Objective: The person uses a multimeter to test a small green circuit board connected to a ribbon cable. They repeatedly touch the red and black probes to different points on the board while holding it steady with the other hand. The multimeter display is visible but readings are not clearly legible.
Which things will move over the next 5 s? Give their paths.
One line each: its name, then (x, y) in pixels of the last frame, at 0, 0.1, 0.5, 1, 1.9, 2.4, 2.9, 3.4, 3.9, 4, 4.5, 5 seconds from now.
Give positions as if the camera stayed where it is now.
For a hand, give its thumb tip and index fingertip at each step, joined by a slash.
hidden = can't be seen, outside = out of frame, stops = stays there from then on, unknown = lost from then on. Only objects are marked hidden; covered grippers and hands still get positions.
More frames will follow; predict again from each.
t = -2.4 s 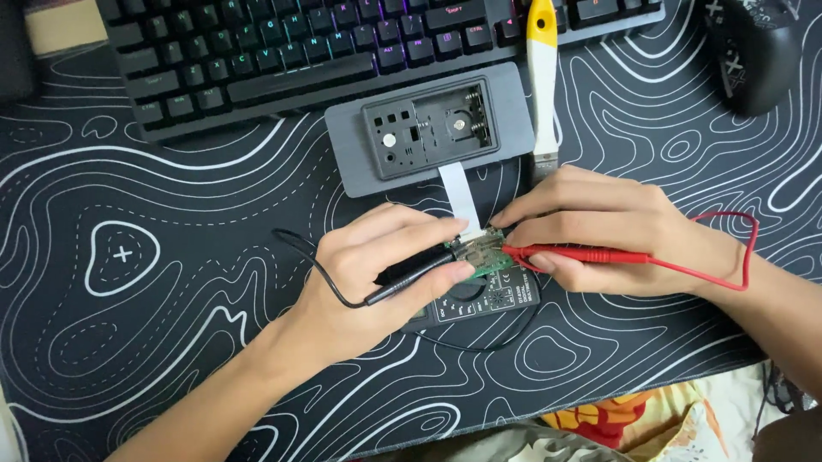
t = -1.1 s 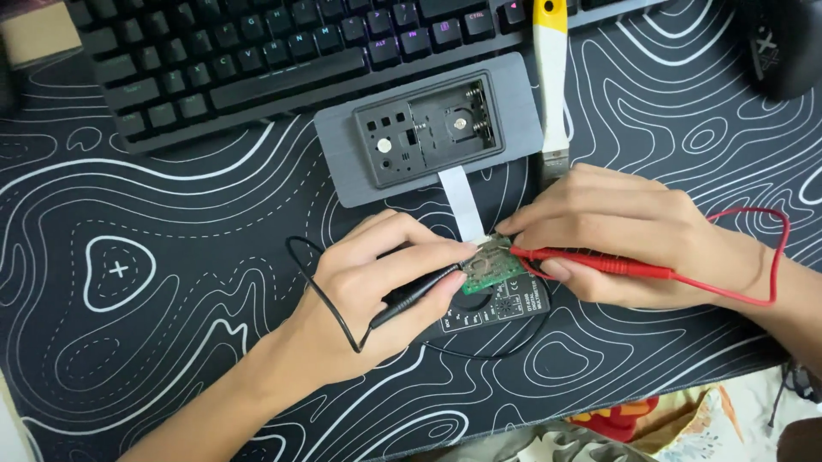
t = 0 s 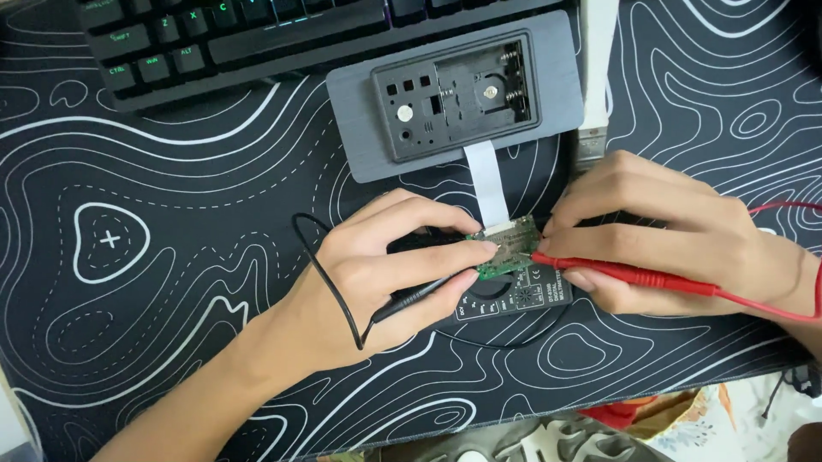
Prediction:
red multimeter probe: (629, 273) (628, 278) (589, 288) (545, 300) (647, 228) (619, 217) (644, 216) (641, 226) (644, 236) (643, 236) (643, 236) (668, 257)
black multimeter probe: (414, 296) (414, 297) (415, 299) (414, 303) (412, 303) (412, 305) (410, 306) (407, 306) (391, 309) (388, 307) (400, 309) (399, 313)
left hand: (470, 271)/(490, 252) (470, 271)/(491, 252) (474, 271)/(490, 250) (472, 270)/(488, 251) (471, 270)/(489, 253) (474, 269)/(489, 251) (472, 267)/(489, 251) (468, 271)/(484, 254) (457, 277)/(474, 258) (455, 278)/(471, 259) (459, 276)/(475, 259) (457, 278)/(467, 263)
right hand: (573, 271)/(541, 252) (572, 275)/(540, 254) (550, 287)/(536, 266) (538, 303)/(514, 281) (587, 256)/(583, 233) (573, 232)/(570, 226) (588, 233)/(589, 224) (584, 240)/(583, 229) (592, 248)/(585, 227) (592, 249)/(583, 229) (591, 246)/(584, 228) (602, 270)/(611, 271)

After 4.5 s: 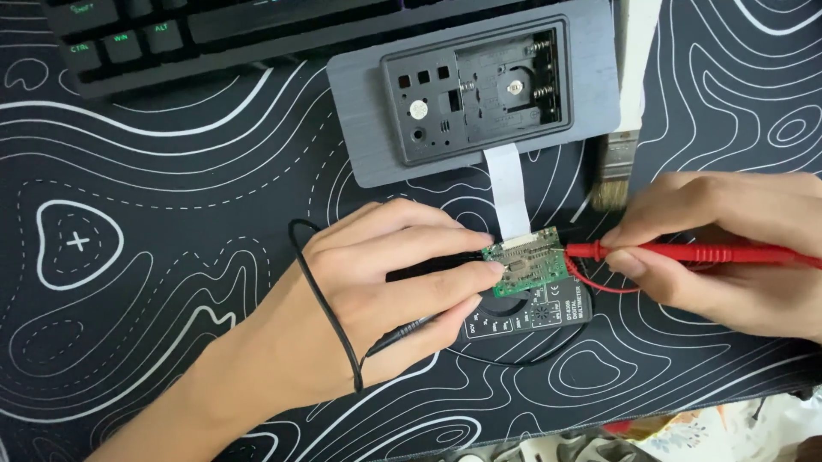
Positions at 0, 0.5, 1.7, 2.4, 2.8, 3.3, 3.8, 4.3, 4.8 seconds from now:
red multimeter probe: (678, 253) (691, 269) (634, 297) (618, 308) (641, 298) (705, 227) (658, 226) (656, 252) (648, 317)
left hand: (474, 294)/(492, 276) (471, 296)/(483, 279) (467, 301)/(478, 281) (469, 297)/(480, 279) (467, 294)/(475, 279) (465, 292)/(481, 275) (475, 294)/(494, 275) stops
right hand: (617, 260)/(610, 240) (617, 280)/(626, 281) (579, 300)/(572, 282) (566, 311)/(571, 286) (579, 299)/(578, 276) (650, 237)/(647, 226) (610, 249)/(593, 236) (606, 281)/(578, 264) (616, 323)/(582, 292)

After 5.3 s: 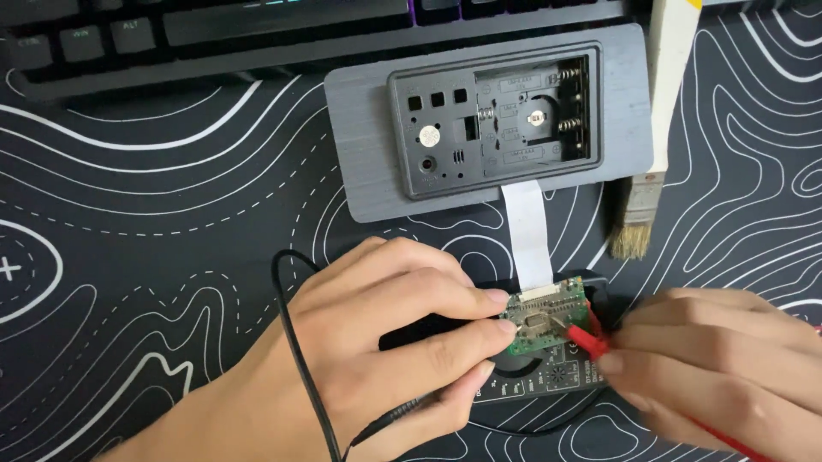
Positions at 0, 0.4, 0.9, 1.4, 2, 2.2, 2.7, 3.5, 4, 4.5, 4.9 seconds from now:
red multimeter probe: (681, 415) (674, 389) (767, 237) (718, 289) (695, 319) (697, 311) (687, 318) (701, 317) (697, 329) (705, 339) (695, 355)
black multimeter probe: (401, 411) (401, 411) (405, 412) hidden hidden hidden (405, 423) (420, 387) (436, 406) stops
small green circuit board: (546, 316) (547, 315) (545, 315) (546, 314) (551, 314) (551, 314) (555, 326) (565, 346) (582, 366) (586, 356) (579, 347)
left hand: (493, 357)/(507, 339) (494, 354)/(505, 339) (490, 349)/(500, 337) (494, 341)/(505, 334) (499, 340)/(509, 332) (498, 351)/(507, 336) (505, 366)/(518, 340) (497, 374)/(529, 345) (504, 379)/(535, 350) (511, 374)/(541, 342) (508, 366)/(541, 336)
right hand: (620, 381)/(601, 360) (634, 383)/(606, 360) (784, 204)/(758, 218) (708, 292)/(652, 290) (680, 325)/(622, 310) (669, 322)/(618, 302) (658, 332)/(612, 310) (660, 324)/(627, 300) (652, 338)/(616, 303) (662, 354)/(627, 321) (637, 365)/(621, 341)

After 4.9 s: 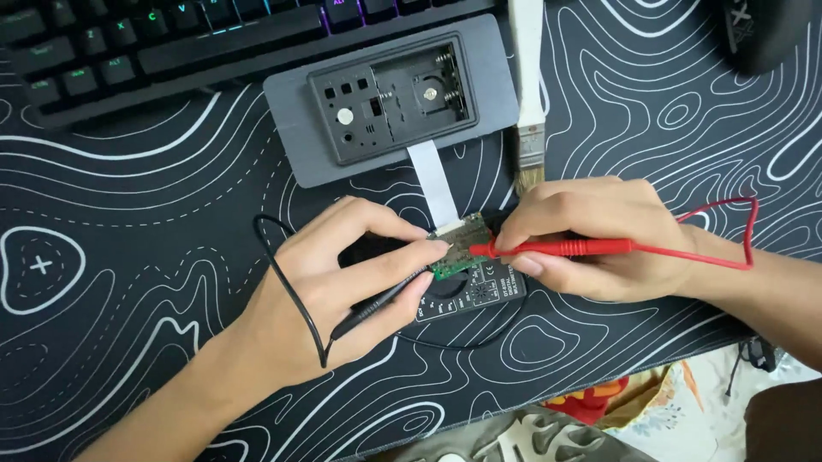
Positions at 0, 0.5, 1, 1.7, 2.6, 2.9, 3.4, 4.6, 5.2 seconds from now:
red multimeter probe: (555, 248) (559, 240) (562, 237) (571, 230) (572, 230) (573, 229) (572, 231) (583, 219) (582, 220)
black multimeter probe: (376, 304) (369, 316) (376, 319) (398, 314) (379, 310) (357, 299) (264, 246) (376, 295) (377, 291)
small green circuit board: (461, 246) (459, 248) (459, 245) (462, 245) (453, 243) (438, 243) (428, 250) (439, 242) (443, 239)
left hand: (423, 273)/(443, 248) (424, 283)/(437, 261) (427, 282)/(439, 261) (444, 295)/(438, 252) (429, 288)/(440, 258) (414, 273)/(420, 256) (355, 241)/(362, 235) (433, 282)/(428, 260) (436, 275)/(432, 255)
right hand: (518, 262)/(509, 248) (522, 251)/(508, 240) (527, 247)/(511, 228) (534, 233)/(518, 222) (531, 234)/(520, 221) (533, 236)/(521, 218) (536, 236)/(524, 220) (552, 229)/(531, 208) (548, 226)/(527, 212)

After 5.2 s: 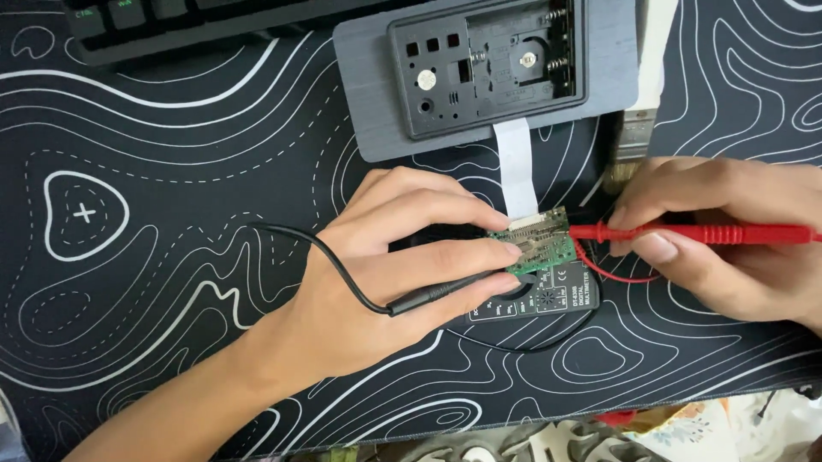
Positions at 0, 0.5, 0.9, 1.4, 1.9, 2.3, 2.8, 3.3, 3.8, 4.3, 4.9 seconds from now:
red multimeter probe: (694, 234) (691, 232) (682, 228) (694, 229) (692, 230) (695, 229) (694, 230) (678, 238) (669, 239) (687, 226) (680, 261)
black multimeter probe: (442, 290) (439, 291) (438, 282) (439, 284) (429, 283) (422, 277) (418, 275) (420, 280) stops
left hand: (511, 279)/(513, 258) (511, 274)/(511, 262) (511, 272)/(509, 259) (508, 275)/(511, 257) (497, 277)/(504, 260) (490, 274)/(498, 257) (485, 277)/(493, 260) stops
right hand: (645, 234)/(619, 214) (644, 231)/(618, 216) (633, 239)/(607, 217) (641, 231)/(611, 217) (641, 233)/(618, 220) (645, 234)/(615, 218) (650, 235)/(618, 215) (629, 251)/(604, 223) (613, 255)/(589, 234) (647, 235)/(614, 210) (640, 265)/(602, 242)

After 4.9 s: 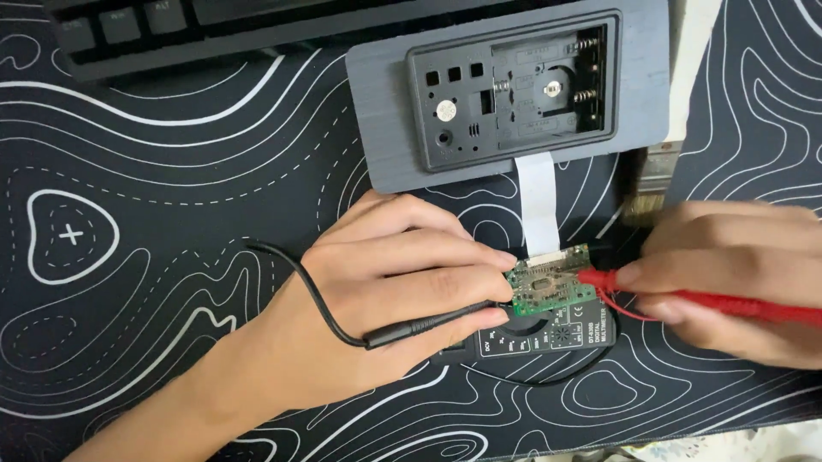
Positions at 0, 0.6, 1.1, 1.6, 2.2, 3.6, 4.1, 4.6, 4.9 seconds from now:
red multimeter probe: (700, 299) (691, 306) (693, 305) (699, 298) (672, 309) (671, 330) (665, 336) (617, 382) (587, 388)
right hand: (656, 300)/(617, 273) (642, 306)/(603, 281) (656, 310)/(610, 280) (646, 308)/(612, 280) (618, 321)/(590, 283) (619, 333)/(590, 302) (628, 345)/(591, 313) (602, 375)/(574, 353) (572, 383)/(561, 367)

